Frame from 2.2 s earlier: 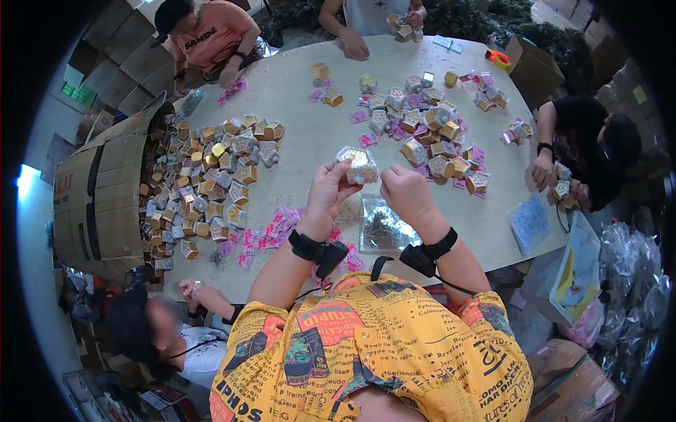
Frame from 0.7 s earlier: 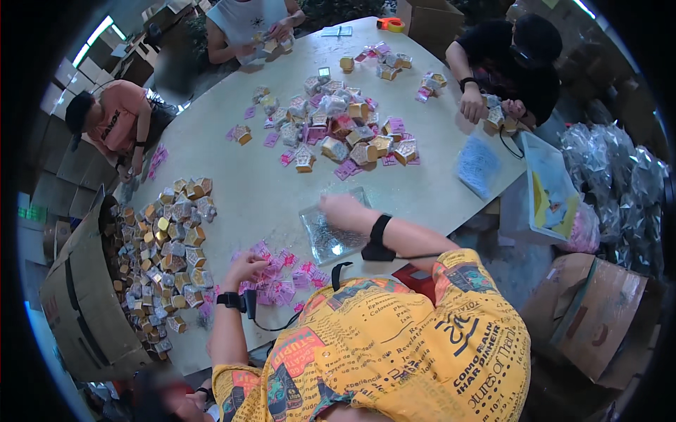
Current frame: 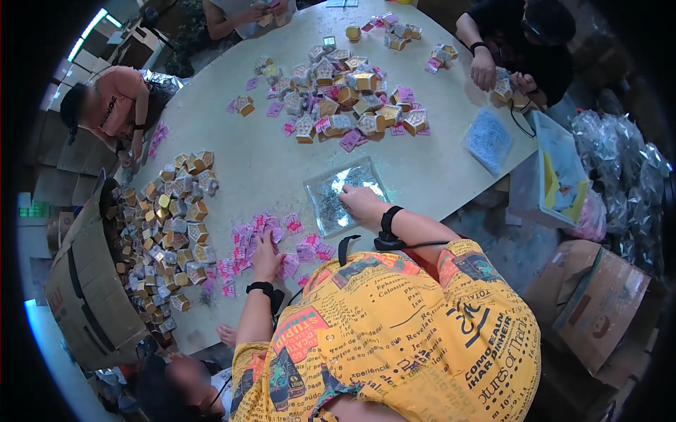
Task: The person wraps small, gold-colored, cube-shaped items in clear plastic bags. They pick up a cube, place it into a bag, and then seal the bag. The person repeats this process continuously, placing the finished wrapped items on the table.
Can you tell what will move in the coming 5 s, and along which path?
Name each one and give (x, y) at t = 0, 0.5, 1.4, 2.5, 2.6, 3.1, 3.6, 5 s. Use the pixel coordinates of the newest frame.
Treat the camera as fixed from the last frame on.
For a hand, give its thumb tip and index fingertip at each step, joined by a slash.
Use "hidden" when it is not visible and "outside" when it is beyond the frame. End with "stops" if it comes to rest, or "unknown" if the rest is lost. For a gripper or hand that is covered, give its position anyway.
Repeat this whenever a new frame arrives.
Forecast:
small pink tag: hidden hidden (257, 213) (311, 205) (312, 203) (316, 203) (322, 204) (317, 199)
left hand: (281, 255)/(269, 232) (281, 251)/(276, 248) (242, 206)/(246, 204) (305, 195)/(313, 188) (307, 196)/(316, 187) (310, 201)/(318, 188) (322, 198)/(327, 188) (314, 195)/(319, 184)
right hand: (350, 205)/(348, 204) (348, 205)/(348, 206) (346, 193)/(347, 192) (349, 184)/(349, 184) (356, 190)/(356, 188) (346, 180)/(351, 181) (341, 179)/(342, 183) (332, 182)/(335, 180)

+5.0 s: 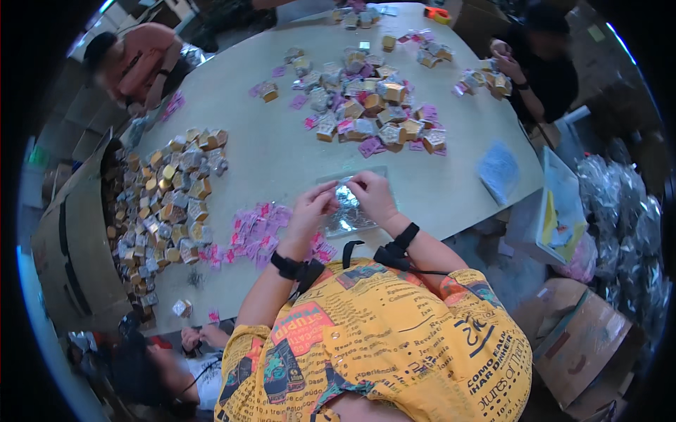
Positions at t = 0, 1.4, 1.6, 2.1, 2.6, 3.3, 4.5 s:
small pink tag: (332, 198) (330, 206) (338, 210) (347, 206) (343, 204) (315, 190) hidden
left hand: (330, 194)/(336, 183) (331, 191)/(334, 195) (330, 193)/(333, 198) (335, 203)/(333, 198) (331, 204)/(328, 202) (318, 203)/(316, 202) (208, 224)/(199, 219)
right hand: (350, 184)/(352, 183) (357, 186)/(358, 192) (361, 184)/(359, 186) (348, 190)/(345, 193) (344, 200)/(342, 203) (320, 199)/(319, 198) (335, 196)/(336, 193)

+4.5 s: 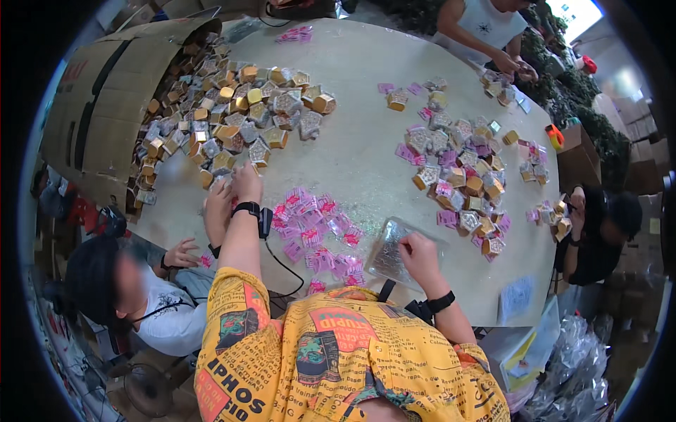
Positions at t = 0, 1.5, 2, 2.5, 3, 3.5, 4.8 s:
gold and silver house-shaped ornament: hidden (372, 191) (376, 197) (384, 204) hidden hidden hidden
left hand: (256, 174)/(250, 162) (365, 179)/(353, 169) (366, 185)/(356, 177) (374, 193)/(368, 193) (327, 226)/(326, 201) (324, 221)/(330, 206) (364, 222)/(361, 219)
right hand: (403, 245)/(405, 244) (392, 208)/(395, 207) (396, 213)/(397, 212) (396, 211)/(398, 212) (411, 247)/(412, 243) (409, 258)/(409, 256) (381, 214)/(380, 215)

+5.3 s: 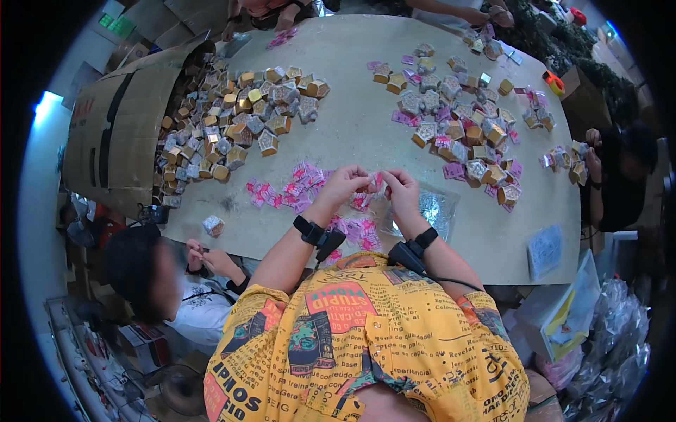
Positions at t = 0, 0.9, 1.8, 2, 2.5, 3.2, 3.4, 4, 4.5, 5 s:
gold and silver house-shaped ornament: (307, 110) (307, 110) (307, 110) (307, 110) (307, 110) (303, 108) (328, 121) (370, 140) stops
small pink tag: (377, 183) (370, 193) (374, 198) (382, 204) (378, 185) (394, 175) hidden hidden hidden hidden
left hand: (369, 178)/(370, 179) (371, 178)/(361, 174) (370, 192)/(369, 188) (371, 199)/(374, 191) (369, 191)/(370, 192) (318, 113)/(315, 107) (335, 126)/(323, 114) (362, 136)/(364, 139) (361, 141)/(353, 142) (363, 140)/(351, 139)
right hand: (383, 173)/(382, 174) (381, 182)/(380, 184) (378, 185)/(375, 184) (382, 193)/(379, 194) (384, 195)/(384, 192) (401, 185)/(401, 181) (397, 171)/(397, 170) (392, 154)/(393, 152) (389, 159)/(392, 157) (389, 159)/(392, 157)

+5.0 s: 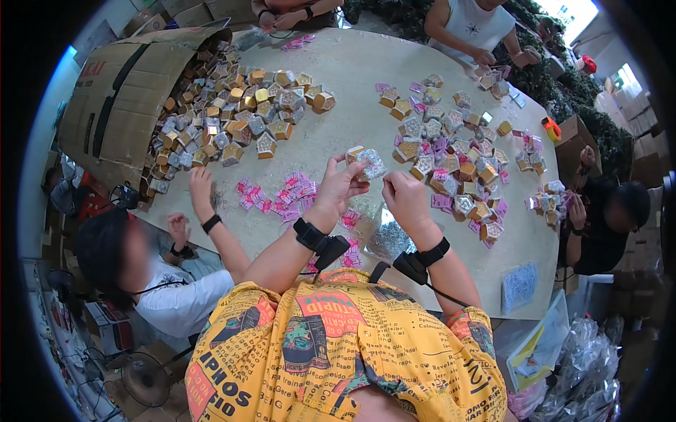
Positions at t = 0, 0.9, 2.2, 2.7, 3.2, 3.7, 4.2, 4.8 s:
small pink tag: (358, 183) (358, 183) (358, 183) (357, 187) (356, 191) (376, 193) (378, 198) (384, 205)
left hand: (364, 162)/(350, 157) (366, 168)/(347, 157) (353, 190)/(345, 173) (356, 193)/(355, 187) (355, 183)/(358, 189) (371, 189)/(375, 187) (375, 192)/(377, 190) (378, 214)/(375, 211)
right hand: (385, 184)/(389, 183) (384, 185)/(388, 184) (458, 175)/(459, 174) (396, 245)/(398, 244) (408, 240)/(411, 240) (406, 224)/(405, 224) (380, 217)/(381, 214) (391, 211)/(387, 206)

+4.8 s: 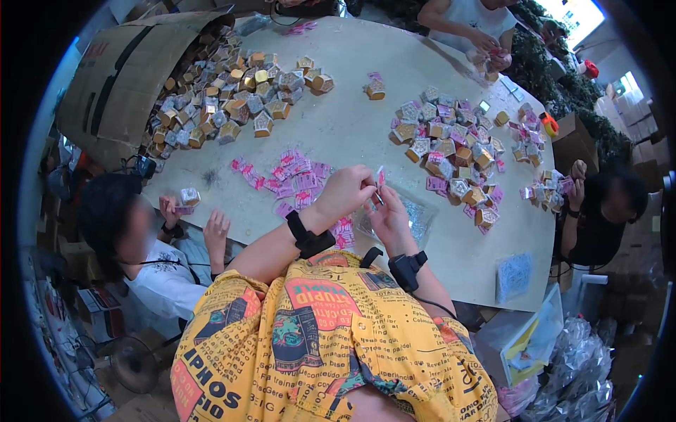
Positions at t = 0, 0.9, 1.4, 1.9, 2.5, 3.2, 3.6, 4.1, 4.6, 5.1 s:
gold and silver house-shaped ornament: (263, 126) (263, 126) (263, 126) (263, 126) (287, 123) (341, 142) (343, 144) (346, 143) (354, 154) (379, 188)
small pink tag: (379, 180) (378, 196) (374, 186) hidden hidden hidden hidden hidden (373, 181) (396, 166)
left hand: (373, 189)/(370, 186) (369, 194)/(373, 186) (363, 194)/(362, 194) (305, 130)/(298, 126) (283, 126)/(284, 123) (347, 160)/(346, 132) (349, 164)/(349, 137) (347, 163)/(354, 140) (352, 172)/(358, 148) (357, 184)/(353, 156)
right hand: (386, 188)/(382, 183) (381, 193)/(379, 192) (374, 197)/(373, 194) (374, 192)/(374, 189) (383, 186)/(384, 184) (375, 150)/(377, 147) (369, 155)/(372, 152) (370, 158)/(374, 156) (374, 163)/(379, 169) (411, 163)/(412, 166)

